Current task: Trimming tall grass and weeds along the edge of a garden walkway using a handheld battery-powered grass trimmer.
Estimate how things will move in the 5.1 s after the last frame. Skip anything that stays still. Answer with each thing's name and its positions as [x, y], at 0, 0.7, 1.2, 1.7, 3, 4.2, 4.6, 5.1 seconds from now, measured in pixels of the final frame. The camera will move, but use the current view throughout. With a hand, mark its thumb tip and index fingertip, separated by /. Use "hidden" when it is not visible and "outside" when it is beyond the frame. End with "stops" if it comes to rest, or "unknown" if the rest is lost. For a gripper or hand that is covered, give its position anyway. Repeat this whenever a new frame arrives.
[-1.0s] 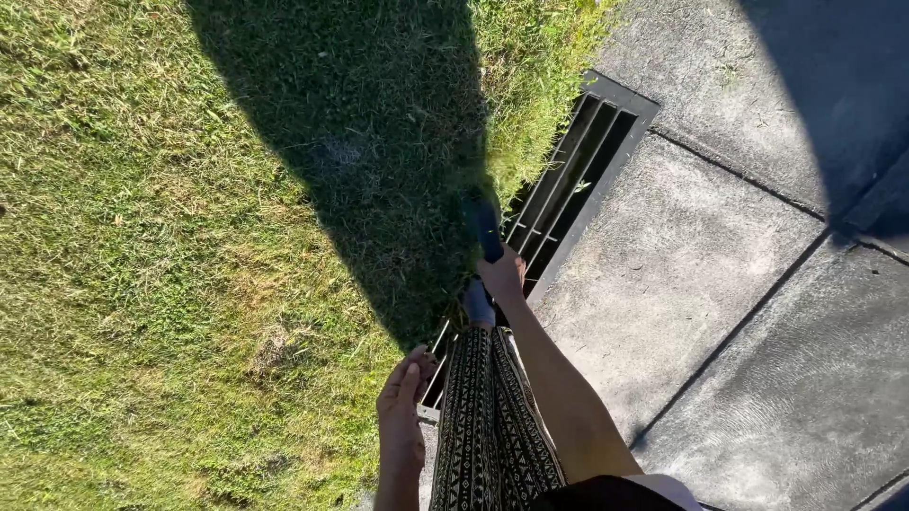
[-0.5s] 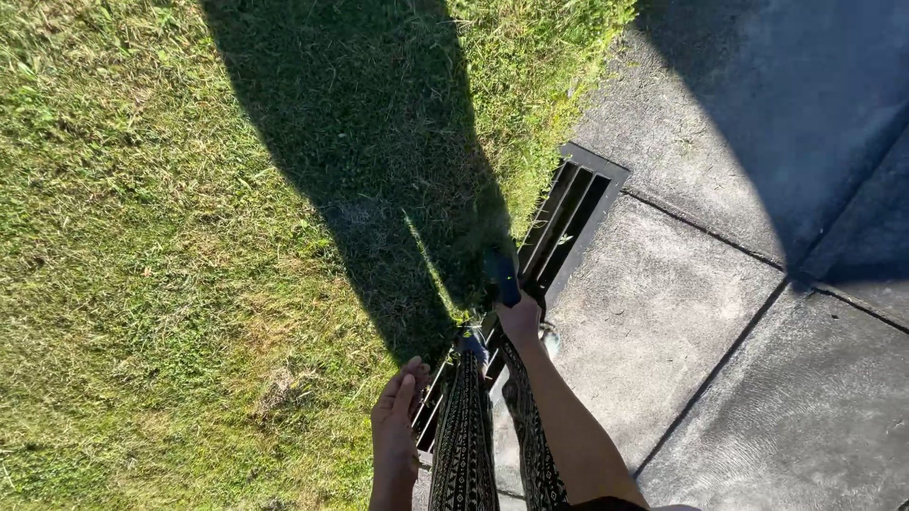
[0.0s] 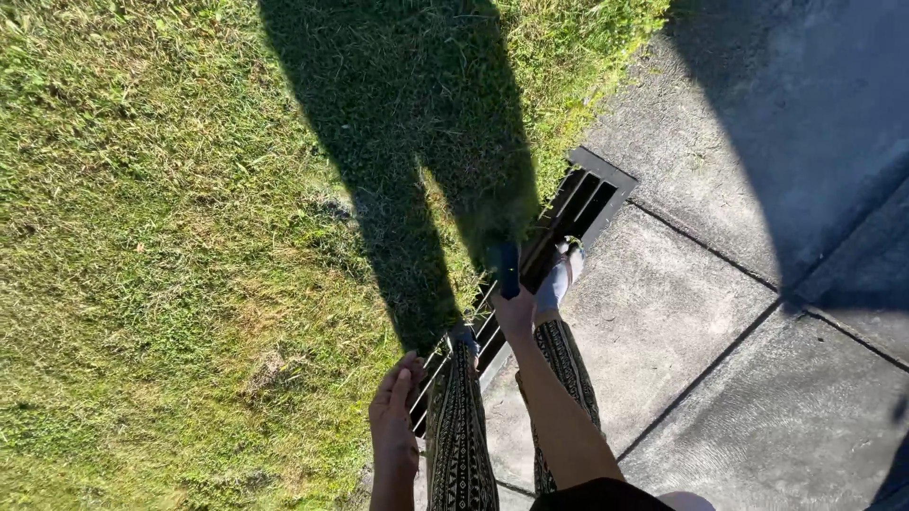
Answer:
green and black handheld grass trimmer: [506, 264] [522, 197] [524, 195] [560, 155] [545, 138] [598, 82] [630, 77] [583, 62]
left hand: [404, 370]/[411, 354] [424, 370]/[431, 354] [422, 365]/[429, 348] [448, 341]/[452, 326] [487, 269]/[492, 257] [489, 218]/[494, 206] [509, 230]/[511, 220] [545, 230]/[543, 220]
right hand: [492, 293]/[502, 288] [510, 230]/[516, 231] [514, 230]/[519, 233] [548, 199]/[556, 199] [531, 172]/[533, 175] [583, 127]/[598, 126] [661, 110]/[667, 88] [599, 104]/[606, 87]

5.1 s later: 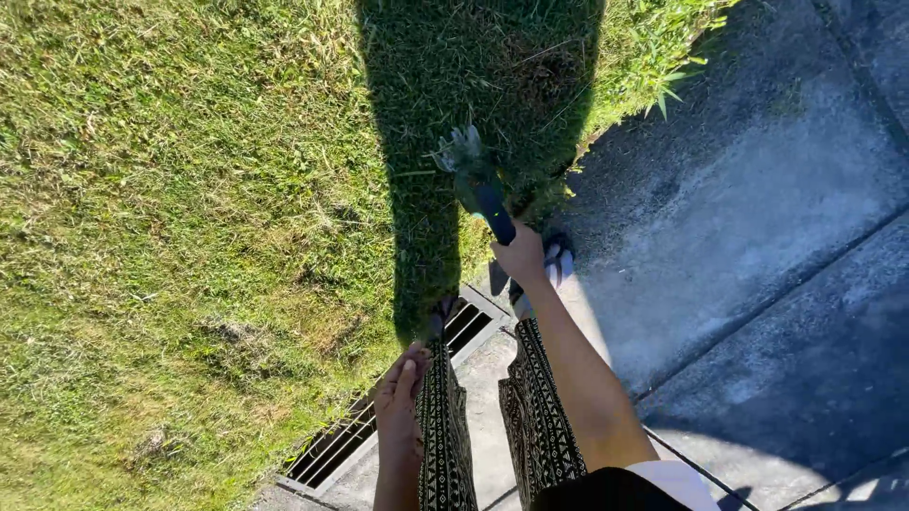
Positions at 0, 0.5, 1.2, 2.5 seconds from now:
green and black handheld grass trimmer: [487, 202] [531, 196] [537, 191] [530, 177]
left hand: [410, 365]/[415, 350] [409, 360]/[415, 345] [399, 350]/[408, 336] [449, 326]/[455, 311]
right hand: [493, 242]/[503, 226] [512, 222]/[518, 228] [505, 219]/[509, 221] [508, 204]/[511, 209]

